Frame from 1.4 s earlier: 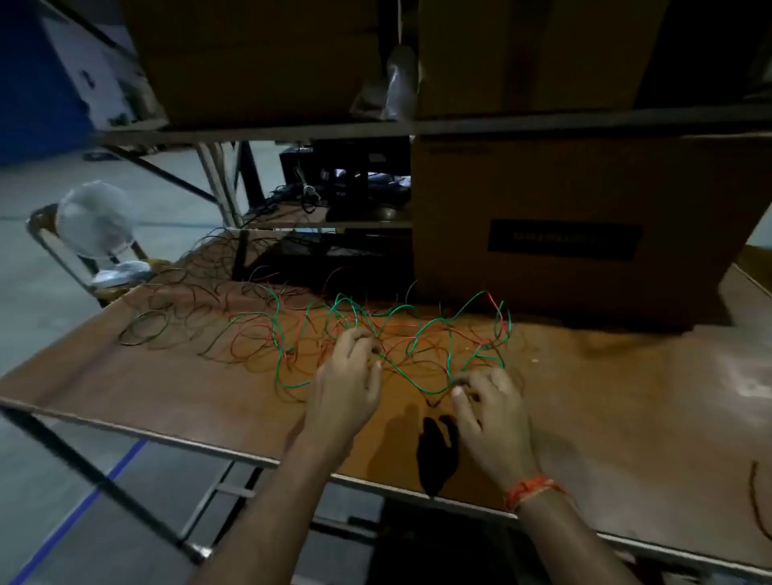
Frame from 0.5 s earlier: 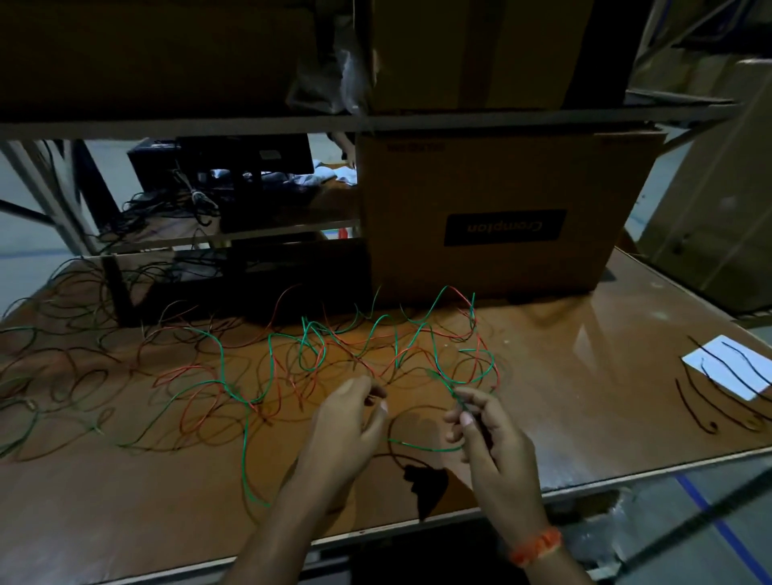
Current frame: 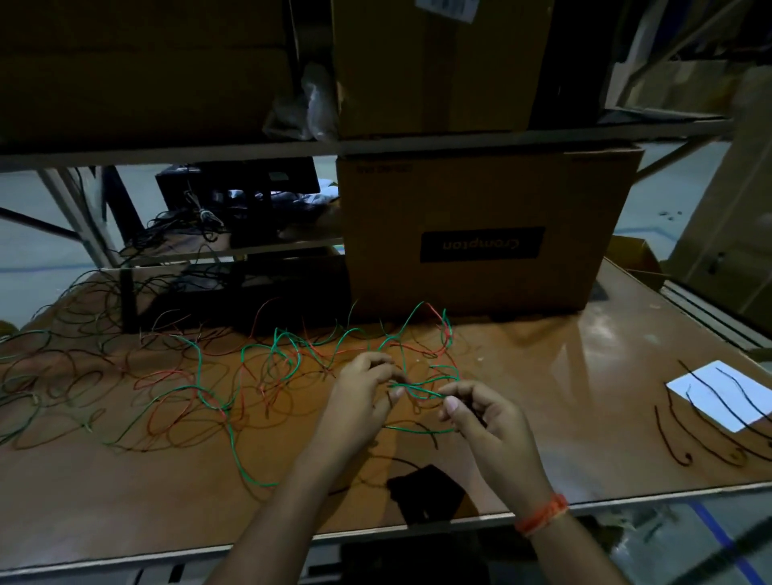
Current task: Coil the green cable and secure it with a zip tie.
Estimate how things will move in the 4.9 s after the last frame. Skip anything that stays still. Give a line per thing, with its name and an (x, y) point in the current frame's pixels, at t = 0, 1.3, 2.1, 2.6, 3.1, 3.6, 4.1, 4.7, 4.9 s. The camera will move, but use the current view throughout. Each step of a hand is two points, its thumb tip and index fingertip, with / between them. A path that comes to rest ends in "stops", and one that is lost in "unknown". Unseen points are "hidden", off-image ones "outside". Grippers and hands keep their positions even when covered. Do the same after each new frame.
green cable: (420, 390) (525, 326) (487, 373) (537, 359) (516, 358) (496, 365) (496, 361) (473, 328) (469, 324)
left hand: (398, 388)/(405, 378) (485, 323)/(503, 310) (453, 299)/(468, 283) (513, 331)/(529, 360) (486, 331)/(513, 354) (477, 328)/(488, 359) (463, 330)/(463, 354) (422, 313)/(423, 319) (419, 307)/(426, 309)
right hand: (449, 400)/(439, 396) (573, 431)/(538, 400) unknown

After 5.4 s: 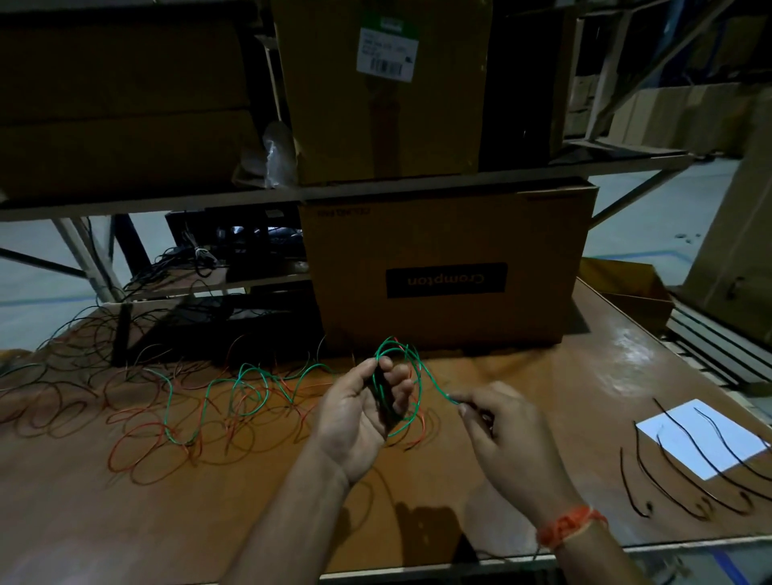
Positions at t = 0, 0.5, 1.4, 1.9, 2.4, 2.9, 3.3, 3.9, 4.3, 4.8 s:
green cable: (408, 381) (389, 391) (395, 419) (413, 442) (412, 431) (413, 415) (416, 415) (360, 405) (399, 418) (423, 441)
left hand: (375, 360)/(390, 365) (353, 362)/(371, 364) (381, 387)/(389, 408) (395, 403)/(398, 437) (391, 388)/(384, 422) (377, 377)/(380, 399) (381, 379)/(383, 396) (316, 381)/(327, 388) (381, 380)/(398, 404) (392, 394)/(400, 428)
right hand: (464, 405)/(444, 397) (444, 462)/(421, 448) (417, 406)/(415, 401) (420, 399)/(410, 398) (417, 395)/(398, 389) (423, 401)/(421, 389) (439, 410)/(431, 401) (461, 488)/(444, 482) (423, 424)/(429, 417) (432, 409)/(435, 405)

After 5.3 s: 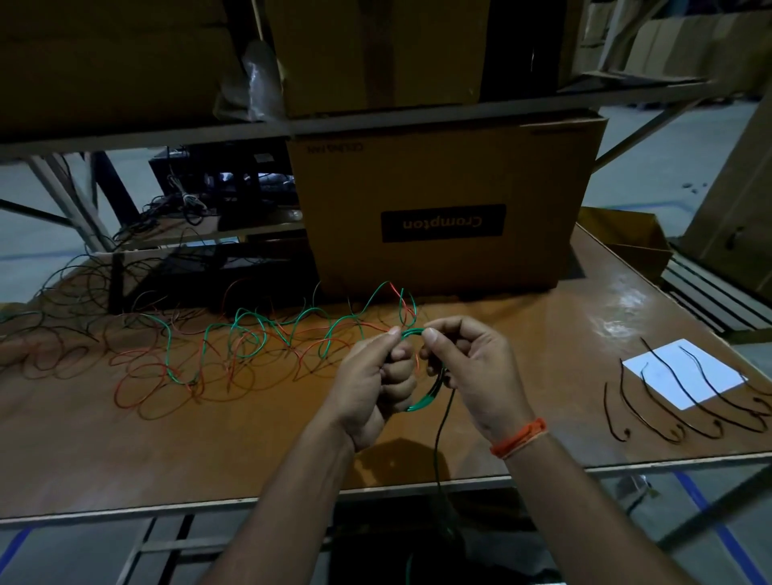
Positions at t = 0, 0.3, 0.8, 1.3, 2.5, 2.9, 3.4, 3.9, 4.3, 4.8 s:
green cable: (421, 368) (382, 335) (382, 344) (415, 363) (393, 344) (368, 340) (363, 341) (381, 357) (394, 367) (389, 362)
left hand: (395, 327)/(396, 359) (338, 312)/(339, 329) (355, 312)/(373, 333) (402, 320)/(410, 362) (348, 312)/(353, 334) (321, 313)/(337, 326) (318, 310)/(337, 326) (361, 317)/(373, 348) (381, 320)/(392, 360) (352, 323)/(360, 352)
right hand: (430, 334)/(425, 332) (445, 351)/(447, 342) (421, 394)/(404, 389) (429, 332)/(433, 331) (435, 347)/(434, 338) (439, 392)/(434, 389) (422, 395)/(408, 389) (391, 353)/(396, 349) (400, 346)/(403, 338) (418, 348)/(412, 342)

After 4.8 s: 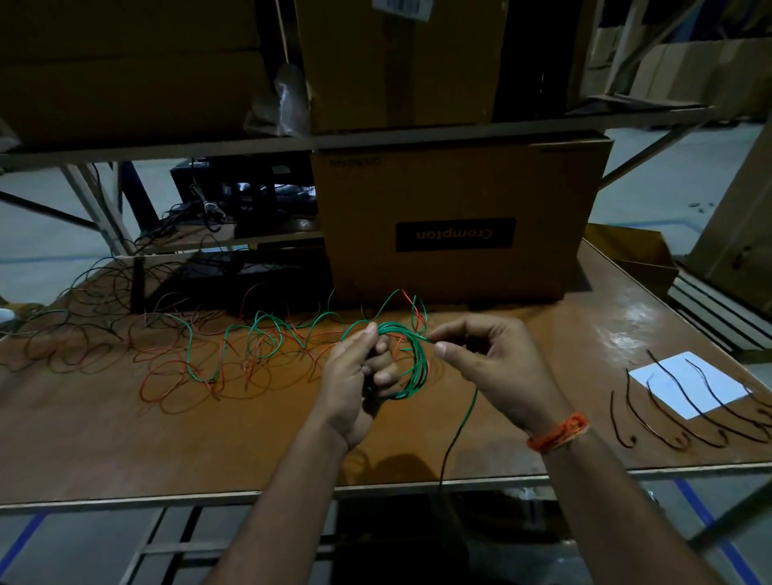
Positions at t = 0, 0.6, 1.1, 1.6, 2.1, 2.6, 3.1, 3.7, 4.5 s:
green cable: (408, 359) (415, 372) (436, 386) (407, 345) (427, 347) (446, 339) (426, 361) (391, 364) (382, 333)
left hand: (373, 323)/(381, 350) (389, 330)/(395, 359) (412, 348)/(423, 378) (363, 329)/(366, 341) (377, 328)/(399, 340) (425, 315)/(432, 350) (436, 336)/(413, 366) (376, 328)/(377, 351) (342, 310)/(344, 325)
right hand: (436, 347)/(430, 341) (422, 359)/(421, 335) (445, 353)/(434, 345) (486, 367)/(488, 351) (495, 395)/(485, 393) (459, 388)/(462, 379) (460, 343)/(460, 331) (480, 285)/(471, 262) (457, 337)/(452, 320)

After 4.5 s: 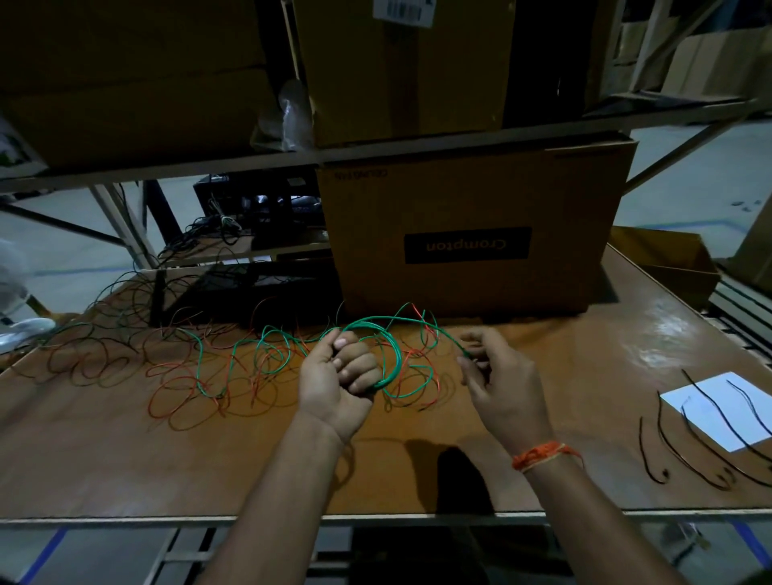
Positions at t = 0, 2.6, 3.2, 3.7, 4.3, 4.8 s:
green cable: (381, 355) (404, 363) (397, 357) (415, 388) (400, 401) (374, 397)
left hand: (340, 329)/(340, 347) (375, 337)/(390, 350) (360, 338)/(374, 360) (383, 350)/(395, 377) (381, 361)/(385, 370) (366, 357)/(365, 365)
right hand: (462, 359)/(457, 341) (411, 397)/(411, 397) (415, 376)/(419, 363) (425, 376)/(422, 345) (398, 373)/(397, 354) (385, 362)/(380, 358)

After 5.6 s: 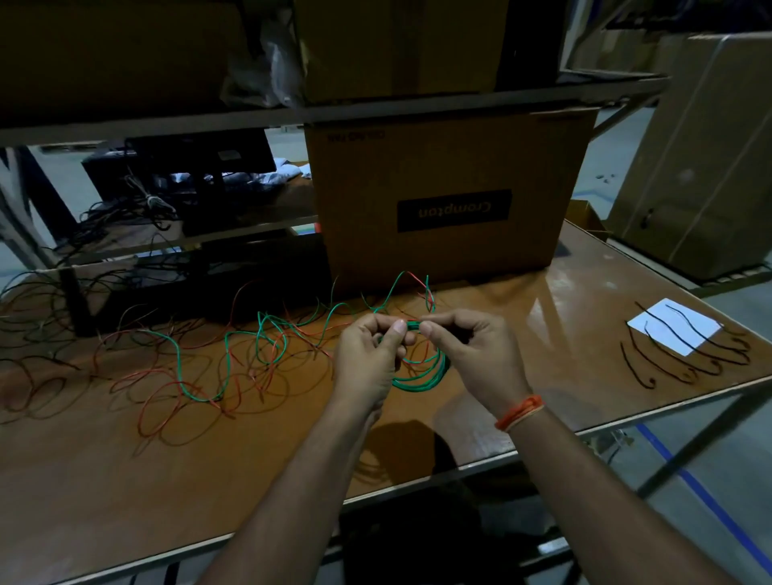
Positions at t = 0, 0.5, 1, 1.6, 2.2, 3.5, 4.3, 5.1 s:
green cable: (420, 358) (488, 344) (581, 325) (602, 339) (588, 342) (592, 354) (602, 348) (607, 365)
black zip tie: (631, 369) (631, 369) (631, 369) (631, 369) (631, 369) (631, 357) (635, 318) (602, 349)
left hand: (401, 324)/(405, 329) (476, 311)/(479, 318) (564, 307)/(568, 309) (584, 320)/(588, 324) (571, 325)/(577, 317) (572, 333)/(575, 330) (581, 329)/(592, 326) (584, 347)/(592, 344)
right hand: (426, 327)/(423, 323) (494, 318)/(494, 311) (587, 307)/(587, 302) (610, 321)/(608, 316) (635, 328)/(637, 331) (631, 356)/(639, 360) (637, 325)/(644, 293) (610, 351)/(615, 345)

